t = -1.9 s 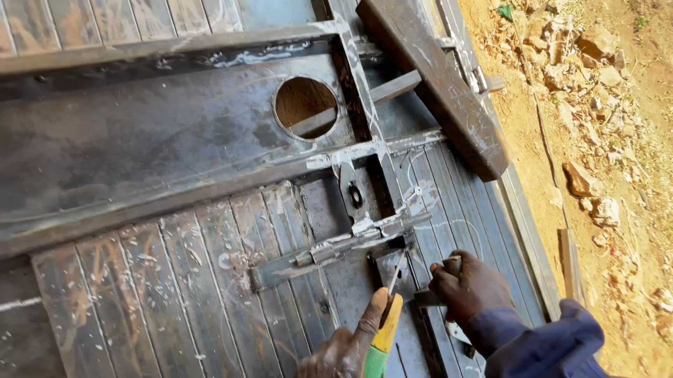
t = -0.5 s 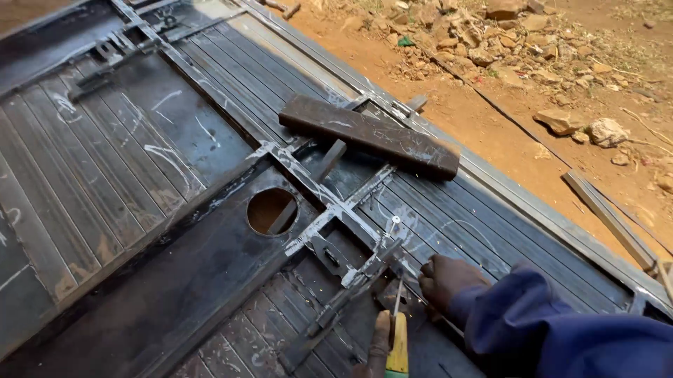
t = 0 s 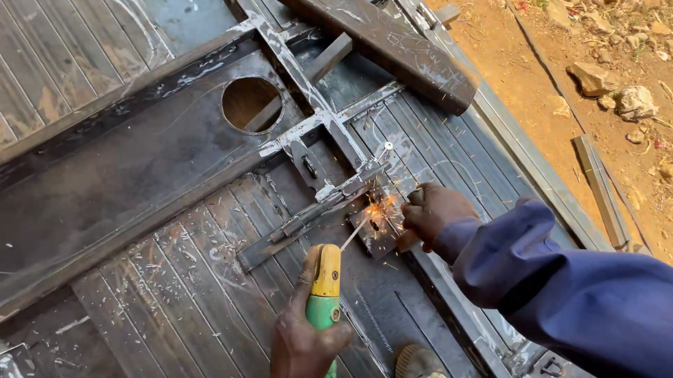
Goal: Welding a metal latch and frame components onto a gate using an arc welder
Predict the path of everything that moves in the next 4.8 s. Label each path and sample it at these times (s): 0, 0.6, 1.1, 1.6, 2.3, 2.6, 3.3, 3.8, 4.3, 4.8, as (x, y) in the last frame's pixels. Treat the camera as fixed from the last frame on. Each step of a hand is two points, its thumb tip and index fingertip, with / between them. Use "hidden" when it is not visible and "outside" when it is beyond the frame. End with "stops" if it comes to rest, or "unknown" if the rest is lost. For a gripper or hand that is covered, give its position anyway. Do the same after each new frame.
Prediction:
yellow and green electrode holder: (325, 289) (352, 291) (355, 288) (356, 287) (357, 286) (358, 287) (351, 285) (335, 284) (352, 284) (353, 285)
left hand: (345, 333)/(316, 248) (367, 324)/(334, 243) (368, 323)/(337, 241) (369, 322)/(339, 240) (368, 320)/(341, 240) (369, 320)/(343, 240) (363, 317)/(331, 239) (351, 315)/(320, 240) (363, 319)/(337, 239) (362, 318)/(338, 237)

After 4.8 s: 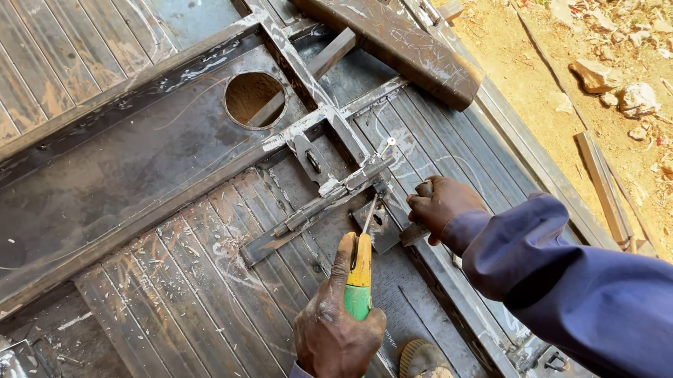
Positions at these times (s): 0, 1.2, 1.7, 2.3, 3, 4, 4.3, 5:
yellow and green electrode holder: (359, 279) (366, 290) (373, 300) (369, 296) (373, 300) (380, 302) (373, 299) (375, 297)
left hand: (369, 313)/(343, 231) (372, 330)/(353, 241) (380, 343)/(365, 250) (376, 334)/(359, 246) (378, 339)/(364, 252) (381, 348)/(372, 254) (377, 340)/(363, 251) (380, 341)/(365, 252)

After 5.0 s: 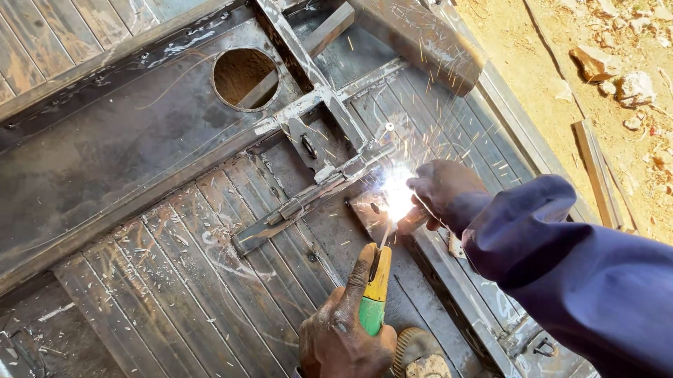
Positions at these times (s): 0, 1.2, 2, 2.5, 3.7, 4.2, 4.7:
yellow and green electrode holder: (374, 291) hidden (466, 363) (464, 359) (402, 304) (411, 311) (410, 310)
small steel hammer: (415, 214) (498, 372) (472, 222) (455, 228) (393, 285) stops
left hand: (379, 335)/(364, 244) (435, 338)/(417, 327) (429, 243)/(418, 231) (419, 245)/(403, 225) (411, 337)/(390, 264) (414, 341)/(400, 271) (413, 340)/(402, 269)

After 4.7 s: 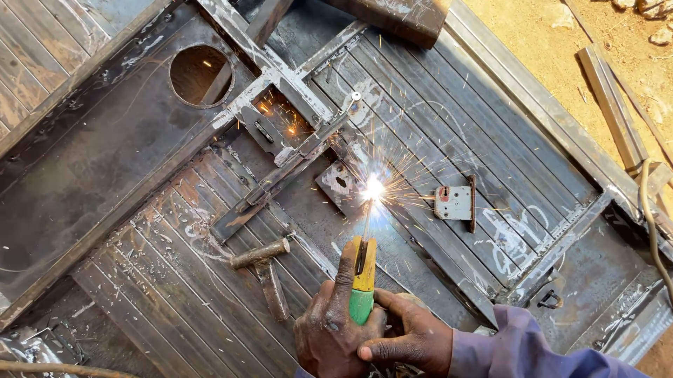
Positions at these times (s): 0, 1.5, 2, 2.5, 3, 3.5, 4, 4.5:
yellow and green electrode holder: (363, 283) (321, 276) (286, 273) (256, 276) (256, 275) (266, 273) (261, 271) (257, 265)
silver mortise lock body: (455, 203) (455, 203) (448, 197) (380, 161) (373, 170) (369, 172) (370, 169) (370, 166)
left hand: (371, 312)/(347, 245) (337, 302)/(300, 231) (306, 303)/(257, 230) (283, 301)/(219, 230) (284, 299)/(218, 232) (288, 295)/(231, 230) (286, 295)/(227, 232) (281, 296)/(226, 225)
right hand: (363, 351)/(346, 307) (453, 229)/(459, 237) (464, 219)/(461, 202) (404, 169)/(396, 151) (401, 177)/(388, 159) (390, 173)/(380, 165) (393, 172)/(387, 166) (395, 172)/(387, 166)

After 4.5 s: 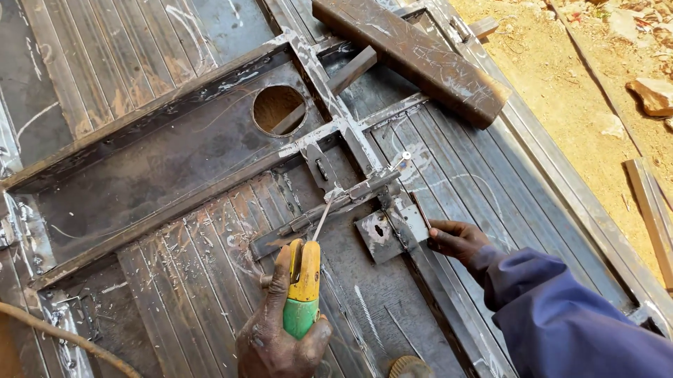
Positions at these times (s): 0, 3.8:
right hand: (431, 234)/(424, 226) (396, 203)/(392, 208)

